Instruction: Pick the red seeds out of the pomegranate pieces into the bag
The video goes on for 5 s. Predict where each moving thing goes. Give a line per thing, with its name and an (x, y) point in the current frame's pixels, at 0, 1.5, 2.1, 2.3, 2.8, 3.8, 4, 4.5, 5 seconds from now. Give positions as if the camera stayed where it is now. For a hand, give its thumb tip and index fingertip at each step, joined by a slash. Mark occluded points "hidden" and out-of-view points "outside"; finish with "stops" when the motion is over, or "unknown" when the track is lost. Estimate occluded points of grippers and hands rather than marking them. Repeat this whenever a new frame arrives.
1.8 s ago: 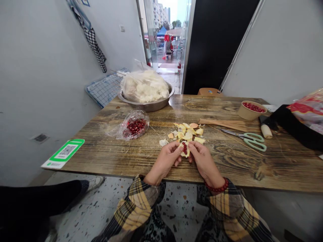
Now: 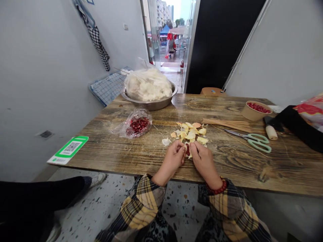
left hand: (188, 146)/(185, 150) (187, 143)/(184, 148) (187, 143)/(184, 148) (188, 144)/(185, 149) (183, 148)/(184, 148) (187, 145)/(186, 148) (187, 145)/(185, 148) (183, 141)/(183, 143) (179, 141)/(183, 140)
right hand: (191, 145)/(192, 154) (188, 143)/(190, 153) (189, 143)/(191, 153) (189, 144)/(191, 153) (189, 146)/(191, 155) (190, 144)/(188, 147) (189, 144)/(186, 148) (192, 143)/(191, 146) (192, 143)/(190, 145)

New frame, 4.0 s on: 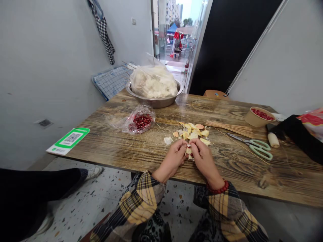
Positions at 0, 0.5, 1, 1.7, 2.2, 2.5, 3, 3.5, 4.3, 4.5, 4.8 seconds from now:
pomegranate piece with pale rind: (189, 152) (192, 151) (193, 152) (192, 155) (193, 157) (192, 158) (191, 158) (191, 156) (192, 155) (192, 154) (194, 151)
handful of red pomegranate seeds: hidden hidden (180, 146) hidden hidden hidden hidden (187, 148) hidden hidden hidden
left hand: (190, 145)/(188, 148) (187, 140)/(186, 143) (183, 140)/(186, 140) (192, 147)/(189, 148) (192, 150)/(190, 150) (193, 150)/(189, 151) (189, 151)/(188, 153) (189, 148)/(187, 148) (183, 144)/(183, 144) (184, 140)/(182, 145) (193, 146)/(187, 148)
right hand: (192, 144)/(189, 147) (196, 143)/(194, 146) (195, 143)/(193, 145) (193, 146)/(192, 148) (193, 149)/(191, 150) (192, 149)/(190, 150) (192, 150)/(190, 152) (193, 148)/(192, 151) (194, 147)/(193, 150) (194, 146)/(193, 149) (196, 143)/(196, 145)

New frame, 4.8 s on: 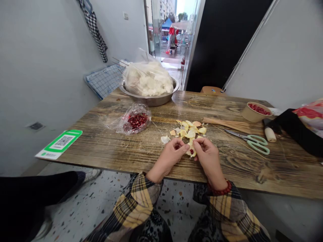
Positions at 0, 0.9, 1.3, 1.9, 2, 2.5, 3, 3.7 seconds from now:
pomegranate piece with pale rind: (191, 150) (190, 148) (190, 141) (188, 146) (188, 146) (188, 146) (188, 146) hidden
handful of red pomegranate seeds: hidden (183, 148) (175, 147) (147, 128) (141, 120) hidden hidden hidden
left hand: (190, 145)/(184, 147) (184, 143)/(185, 146) (171, 136)/(180, 141) (138, 118)/(150, 120) (131, 111)/(143, 114) (126, 102)/(139, 109) (142, 117)/(147, 115) (170, 139)/(181, 128)
right hand: (193, 142)/(193, 144) (193, 142)/(193, 143) (196, 141)/(195, 135) (194, 142)/(193, 135) (194, 142)/(193, 136) (194, 143)/(192, 136) (195, 143)/(195, 143) (194, 140)/(183, 124)

